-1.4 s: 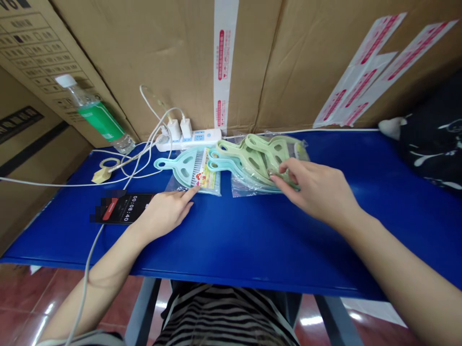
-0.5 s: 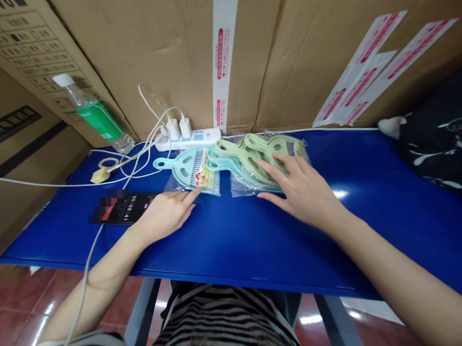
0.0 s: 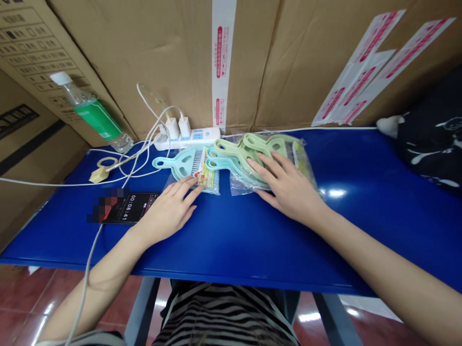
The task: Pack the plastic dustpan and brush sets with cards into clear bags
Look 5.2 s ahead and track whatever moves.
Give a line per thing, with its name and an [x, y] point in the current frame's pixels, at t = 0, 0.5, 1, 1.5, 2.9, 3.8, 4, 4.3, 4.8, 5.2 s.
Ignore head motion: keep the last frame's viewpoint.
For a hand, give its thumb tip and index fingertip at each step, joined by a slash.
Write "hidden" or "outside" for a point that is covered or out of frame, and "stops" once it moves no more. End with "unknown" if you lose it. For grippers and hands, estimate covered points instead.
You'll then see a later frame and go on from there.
light blue dustpan: [192, 168] [194, 180] [202, 200] stops
light blue hand brush: [190, 165] [192, 176] [197, 195] [198, 197] stops
yellow printed card: [208, 171] [210, 182] [218, 202] [220, 201] [220, 201] [221, 200] [222, 200] [222, 200] [224, 201] [227, 205]
clear plastic bag: [195, 172] [201, 183] [208, 203] [209, 206] [219, 207] stops
light green dustpan: [282, 152] [289, 151] [302, 149] stops
green brush with grey bristles: [278, 149] [285, 147] [298, 144] stops
yellow printed card: [301, 157] [310, 158] [322, 156] [320, 152] stops
clear plastic bag: [292, 154] [300, 154] [311, 153] stops
pile of bagged dustpan sets: [253, 167] [257, 161] [270, 152] stops
left hand: [194, 203]/[205, 189] [197, 209]/[205, 207] [205, 236]/[219, 241] [206, 244]/[232, 247] [212, 241]/[229, 241] stops
right hand: [255, 186]/[244, 162] [259, 178]/[250, 155] [268, 168]/[262, 146] [241, 213]/[228, 198] [242, 207]/[239, 210] [232, 208]/[230, 211] [235, 205]/[236, 212] [233, 209]/[222, 206] [228, 214]/[220, 203] [239, 202]/[226, 202]

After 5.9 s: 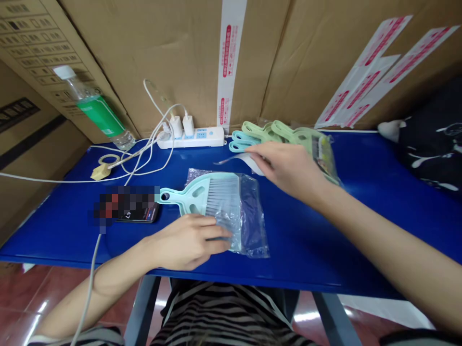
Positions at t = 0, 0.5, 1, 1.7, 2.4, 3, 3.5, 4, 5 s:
light blue dustpan: [211, 205] [213, 211] [214, 222] [225, 206] [239, 193] [241, 203] [246, 189] [228, 206] [236, 210]
light blue hand brush: [206, 200] [208, 207] [209, 218] [219, 199] [231, 187] [233, 197] [240, 184] [224, 203] [233, 208]
yellow printed card: [238, 160] [203, 157] [211, 156] stops
clear plastic bag: [227, 212] [226, 217] [223, 226] [232, 215] [230, 195] [226, 189] [168, 153] [118, 160] [112, 166]
left hand: [215, 248]/[229, 249] [202, 210]/[205, 209] [190, 192]/[193, 189] [189, 190]/[195, 178] [195, 208]/[220, 202] [192, 201]/[216, 195] [138, 177]/[168, 160] [122, 174]/[128, 160] [200, 211]/[205, 197]
right hand: [251, 156]/[240, 159] [210, 160]/[211, 165] [250, 197]/[252, 201] [244, 199]/[244, 187] [259, 181]/[247, 169] [260, 184]/[246, 171] [266, 177]/[251, 163] [247, 196]/[235, 181] [255, 182]/[247, 175]

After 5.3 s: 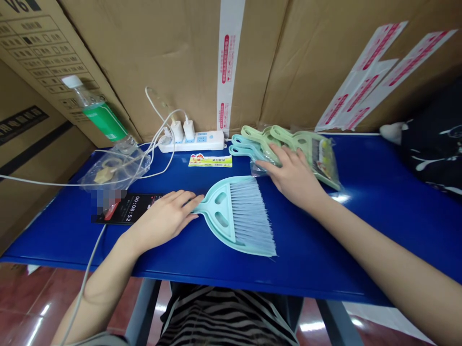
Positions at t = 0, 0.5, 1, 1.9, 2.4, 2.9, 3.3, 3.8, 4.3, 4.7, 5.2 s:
light blue dustpan: [236, 213] [232, 216] [237, 214] [221, 182] [217, 155] [239, 150] [243, 146] stops
light blue hand brush: [232, 210] [228, 213] [233, 212] [248, 208] [256, 207] [255, 204] [251, 202] [244, 202] [243, 198] [246, 202] [243, 201]
light green dustpan: [308, 152] [319, 151] [324, 149] stops
green brush with grey bristles: [305, 148] [316, 147] [321, 145] [321, 145] [321, 145] [321, 145] [321, 145] [321, 145] [321, 145] [321, 145] [324, 147]
yellow printed card: [326, 157] [338, 155] [342, 150] [342, 150] [342, 150] [342, 150] [342, 150] [342, 150] [342, 150] [342, 150] [346, 154]
clear plastic bag: [317, 156] [328, 155] [332, 152] [332, 152] [332, 152] [332, 152] [332, 152] [332, 152] [332, 152] [332, 152] [336, 155]
pile of bagged dustpan sets: [276, 153] [286, 153] [296, 152] stops
left hand: [199, 214]/[204, 200] [195, 213]/[201, 201] [201, 217]/[205, 203] [187, 193]/[195, 179] [188, 154]/[193, 144] [211, 143]/[217, 139] [214, 136]/[220, 138] [215, 151]/[231, 144] [221, 152]/[236, 149] [226, 175]/[236, 172] [215, 200]/[231, 203]
right hand: [270, 170]/[253, 164] [284, 165]/[265, 162] [255, 202]/[241, 198] [244, 224]/[248, 229] [253, 222]/[254, 221] [237, 229]/[248, 218] [233, 237]/[247, 219] [237, 240]/[240, 225] [234, 234]/[237, 218] [279, 168]/[276, 160] [286, 166]/[270, 150]

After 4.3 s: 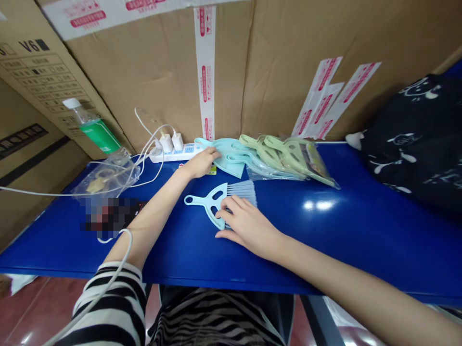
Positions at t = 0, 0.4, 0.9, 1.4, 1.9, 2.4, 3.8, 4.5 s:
light blue hand brush: [225, 203] [226, 207] [225, 206] [218, 205] [215, 207] [213, 209] [211, 232] [211, 232]
light green dustpan: [299, 157] [299, 157] [299, 158] [308, 158] [302, 156] [302, 163] [234, 199] [214, 206]
green brush with grey bristles: [295, 154] [295, 154] [296, 155] [305, 155] [298, 154] [297, 160] [228, 198] [211, 204]
yellow printed card: [315, 158] [315, 158] [315, 162] [328, 163] [320, 163] [321, 158] [253, 201] [232, 206]
clear plastic bag: [307, 159] [307, 159] [307, 162] [317, 162] [310, 158] [307, 158] [242, 204] [217, 209]
pile of bagged dustpan sets: [274, 160] [274, 160] [273, 160] [282, 160] [272, 164] [265, 166] stops
left hand: [206, 162]/[221, 158] [207, 182]/[218, 180] [198, 206]/[213, 208] [193, 206]/[206, 209] [188, 206]/[203, 214] [186, 207]/[200, 216] [206, 230]/[215, 199] [181, 203]/[196, 200]
right hand: [215, 236]/[218, 221] [252, 175]/[251, 168] [262, 173]/[248, 159] [275, 175]/[263, 169] [261, 181]/[255, 166] [283, 163]/[281, 157] [216, 226]/[204, 222] [234, 238]/[241, 242]

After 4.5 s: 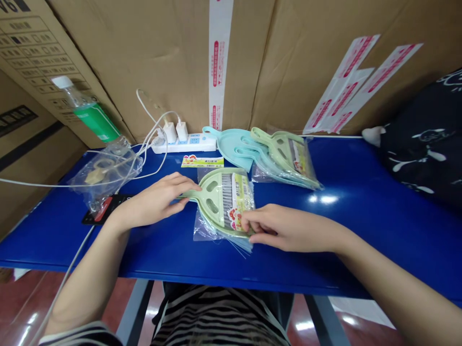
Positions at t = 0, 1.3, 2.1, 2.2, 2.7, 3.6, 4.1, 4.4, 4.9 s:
light green dustpan: [222, 201] [217, 204] [217, 203] [218, 203] [219, 212] [214, 217] stops
green brush with grey bristles: [219, 199] [214, 200] [213, 200] [214, 200] [215, 208] [210, 213] stops
yellow printed card: [240, 202] [232, 205] [233, 205] [233, 205] [237, 213] [238, 158] [206, 156] [189, 165] [195, 165]
clear plastic bag: [224, 205] [224, 209] [228, 210] [229, 210] [231, 217] [221, 226] stops
left hand: [190, 199]/[205, 195] [186, 195]/[193, 194] [186, 195]/[194, 194] [186, 195]/[194, 194] [187, 199]/[195, 199] [178, 207]/[189, 205] [177, 206]/[190, 206] [178, 205]/[191, 205] [179, 207]/[196, 199]
right hand: [247, 237]/[255, 241] [249, 194]/[249, 201] [246, 196]/[249, 206] [247, 193]/[247, 203] [234, 203]/[253, 205] [241, 154]/[231, 161] [203, 163]/[194, 157] [195, 166]/[184, 169] [212, 166]/[201, 171]

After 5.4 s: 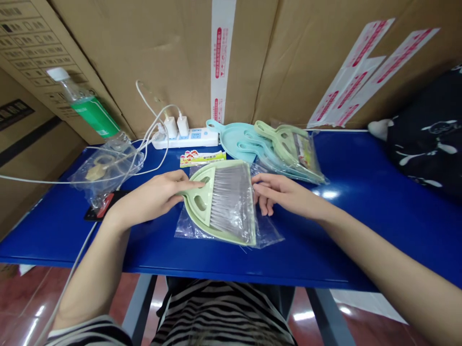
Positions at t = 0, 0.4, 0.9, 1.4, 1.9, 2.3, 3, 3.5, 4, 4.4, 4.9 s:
light green dustpan: [219, 202] [237, 191] [245, 180] [231, 199] [230, 200] [226, 208] [226, 205] [233, 204] [244, 191] [226, 154] [235, 145]
green brush with grey bristles: [213, 197] [228, 185] [239, 174] [226, 196] [225, 196] [222, 203] [221, 201] [229, 201] [246, 201] [252, 203] [254, 200]
clear plastic bag: [229, 208] [241, 197] [162, 171] [114, 155] [112, 161] stops
pile of bagged dustpan sets: [289, 154] [289, 154] [289, 154] [289, 154] [289, 154] [289, 154] [299, 148] [312, 151] stops
left hand: [185, 194]/[207, 188] [197, 192]/[218, 181] unknown
right hand: [247, 189]/[253, 192] [253, 182]/[245, 173] [261, 174]/[252, 169] [249, 191]/[238, 176] [248, 190]/[237, 179] [271, 165]/[266, 158] [286, 164]/[271, 154] [260, 191]/[242, 189] [236, 229]/[245, 227] [246, 218]/[245, 221] [236, 225]/[245, 220]

